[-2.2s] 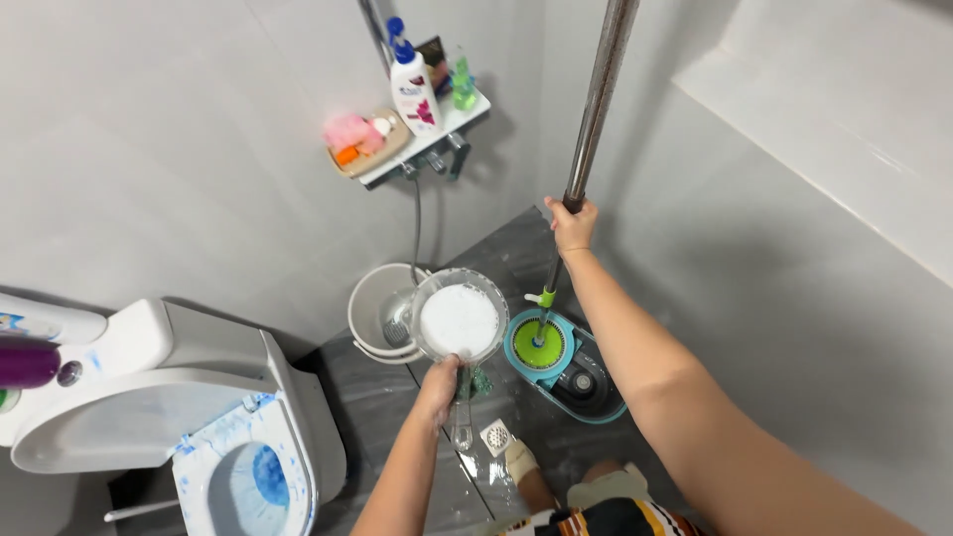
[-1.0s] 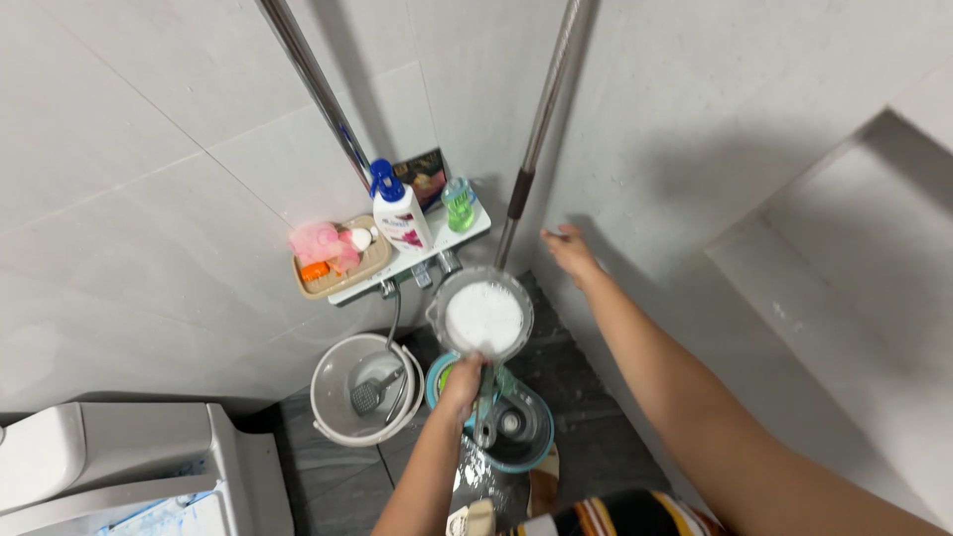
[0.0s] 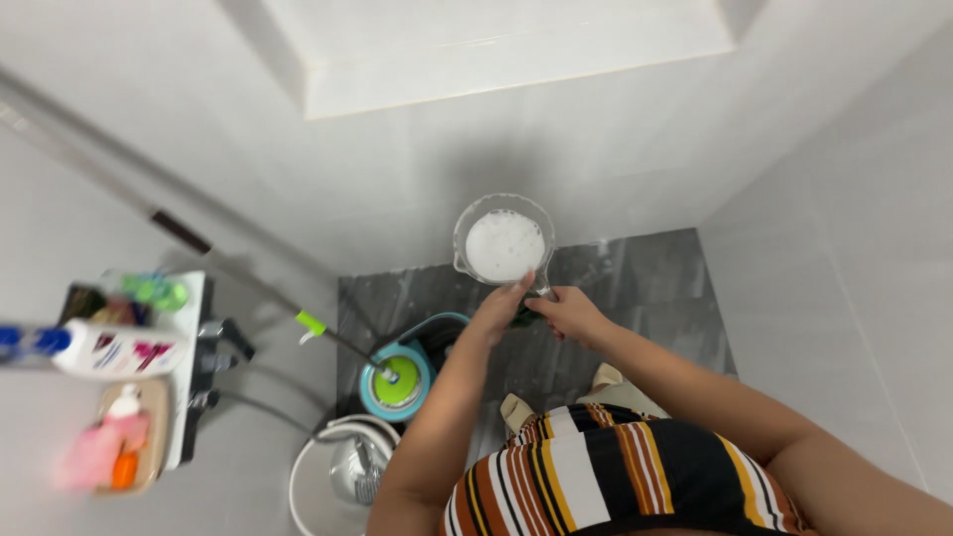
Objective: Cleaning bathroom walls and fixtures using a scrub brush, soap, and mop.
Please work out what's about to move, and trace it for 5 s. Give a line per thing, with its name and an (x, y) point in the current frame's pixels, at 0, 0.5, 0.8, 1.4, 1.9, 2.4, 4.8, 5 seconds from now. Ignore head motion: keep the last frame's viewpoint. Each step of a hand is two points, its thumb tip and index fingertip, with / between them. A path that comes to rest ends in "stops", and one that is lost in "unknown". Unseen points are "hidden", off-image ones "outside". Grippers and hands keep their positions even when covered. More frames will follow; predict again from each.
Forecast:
clear plastic water dipper: (505, 244) (613, 260) (651, 268) (829, 176) (860, 59) (887, 110) (883, 148) (786, 183)
green scouring pad: (526, 311) (597, 245) (651, 277) (820, 87) outside outside outside (663, 134)
left hand: (519, 268)/(534, 284) (584, 245)/(583, 230) (651, 283)/(646, 267) (840, 55)/(829, 61) outside outside outside (648, 136)/(666, 126)
right hand: (531, 302)/(542, 314) (643, 308)/(658, 332) (687, 321)/(702, 344) (872, 229)/(841, 237) (940, 78)/(904, 97) outside/(945, 125) (934, 251)/(877, 260) (859, 256)/(814, 264)

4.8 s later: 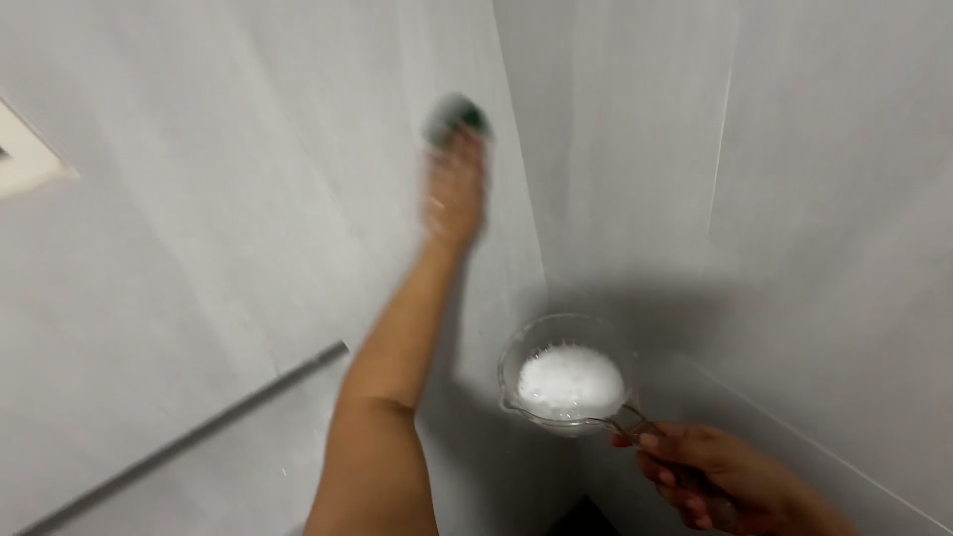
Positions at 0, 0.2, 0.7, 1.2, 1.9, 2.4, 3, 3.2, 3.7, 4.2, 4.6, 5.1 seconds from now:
clear plastic water dipper: (569, 377) (526, 409) (478, 394) (446, 439) (478, 402) (540, 400) (511, 449) (494, 464) (455, 508) outside outside outside
green scouring pad: (457, 119) (485, 337) (453, 347) (479, 332) (449, 348) (466, 381) (454, 404) (468, 408) (504, 478) outside stops
left hand: (472, 188)/(475, 153) (464, 343)/(479, 328) (415, 349)/(437, 327) (407, 296)/(417, 272) (429, 354)/(438, 348) (445, 383)/(455, 383) (434, 424)/(436, 417) (448, 434)/(447, 420) outside/(457, 497) outside outside outside
right hand: (622, 482)/(601, 487) (587, 484)/(571, 487) (519, 472)/(514, 478) (486, 495)/(485, 513) (513, 466)/(516, 487) (581, 467)/(585, 484) (553, 517)/(560, 533) outside outside outside outside outside

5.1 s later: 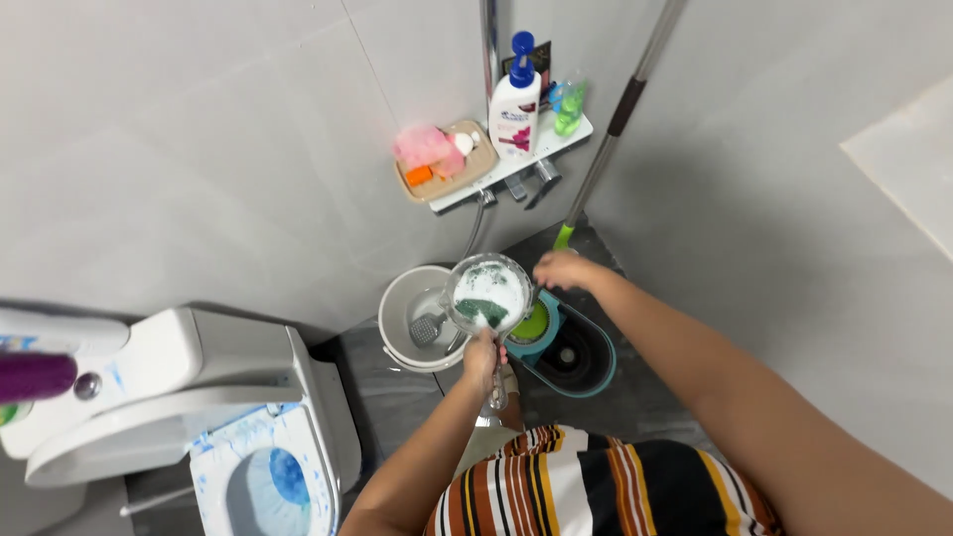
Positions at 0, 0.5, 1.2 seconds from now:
clear plastic water dipper: (490, 296) (528, 268) (603, 267)
left hand: (489, 330)/(500, 337) (527, 299)/(534, 308) (595, 291)/(598, 302)
right hand: (536, 277)/(540, 279) (552, 208)/(551, 212) (632, 229)/(631, 232)

